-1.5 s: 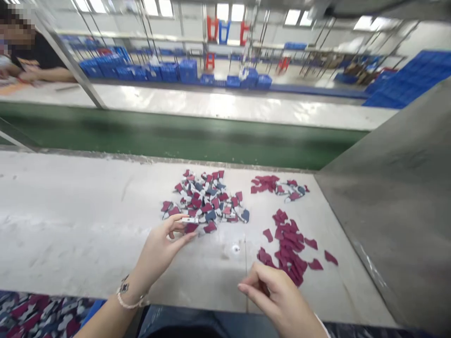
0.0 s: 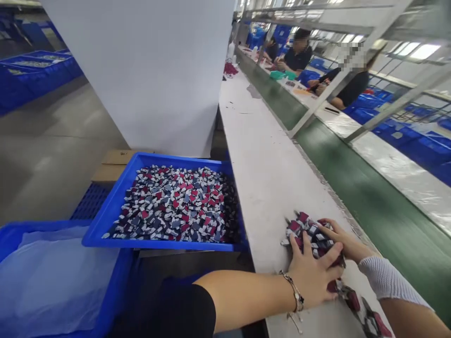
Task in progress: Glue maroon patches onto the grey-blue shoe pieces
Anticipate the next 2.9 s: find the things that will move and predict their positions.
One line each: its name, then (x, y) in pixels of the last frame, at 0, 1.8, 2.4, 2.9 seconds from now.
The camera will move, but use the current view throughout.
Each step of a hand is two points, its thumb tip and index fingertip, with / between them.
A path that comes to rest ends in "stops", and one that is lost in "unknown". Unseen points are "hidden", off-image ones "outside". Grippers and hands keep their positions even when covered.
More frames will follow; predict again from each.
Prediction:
bunch of maroon-patched shoe pieces: hidden outside outside (371, 323)

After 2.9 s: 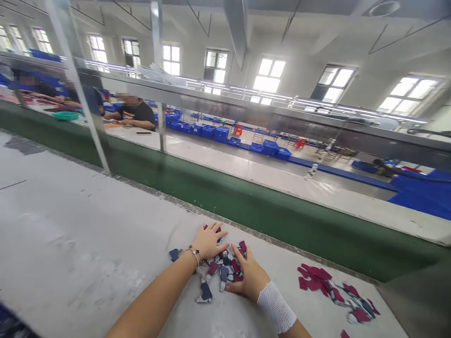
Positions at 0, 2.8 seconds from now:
left hand: (228, 245)/(227, 232) outside
right hand: (229, 287)/(233, 247) outside

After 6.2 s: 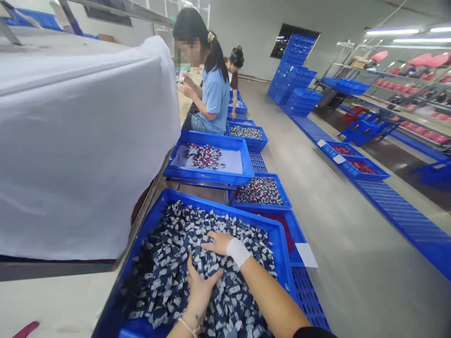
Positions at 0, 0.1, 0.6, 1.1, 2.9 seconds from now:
handful of grey-blue shoe pieces: (207, 263) (210, 261) (202, 263) (194, 267) hidden
right hand: (208, 247)/(208, 240) (210, 246)/(209, 238) (206, 253)/(205, 245) (197, 252)/(199, 247) unknown

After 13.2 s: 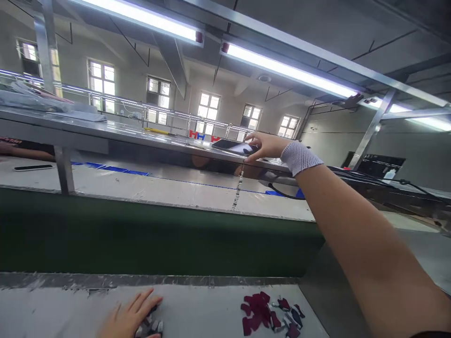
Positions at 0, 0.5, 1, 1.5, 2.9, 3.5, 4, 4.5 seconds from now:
left hand: (154, 337)/(162, 302) outside/(144, 326) outside outside outside outside outside outside
right hand: (246, 161)/(245, 142) (266, 230)/(259, 191) outside outside outside outside outside outside

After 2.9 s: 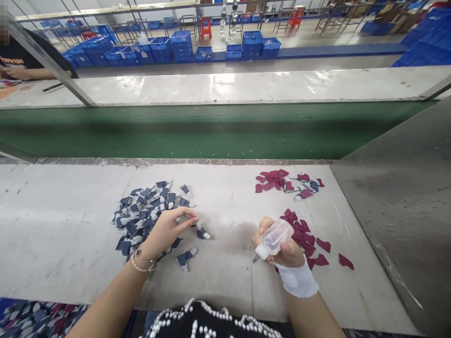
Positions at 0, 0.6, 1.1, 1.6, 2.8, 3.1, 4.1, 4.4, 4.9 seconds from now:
clear plastic glue bottle: (275, 238) (270, 241) (270, 246) (281, 265) (247, 283) (246, 283) (249, 284) (251, 296) (250, 295)
single grey-blue shoe piece: (202, 231) (201, 241) (205, 233) (208, 243) (213, 257) stops
left hand: (196, 219)/(197, 220) (193, 245)/(198, 242) (201, 234)/(202, 232) (223, 257)/(214, 222) (225, 274)/(216, 251) (226, 276)/(216, 251) (222, 274)/(215, 250) (222, 274)/(215, 250) (221, 270)/(213, 248)
right hand: (281, 242)/(260, 235) (262, 243)/(249, 236) (267, 255)/(250, 245) (259, 280)/(263, 252) (218, 278)/(231, 271) (217, 279)/(232, 275) (220, 285)/(231, 274) (220, 296)/(232, 282) (220, 296)/(228, 280)

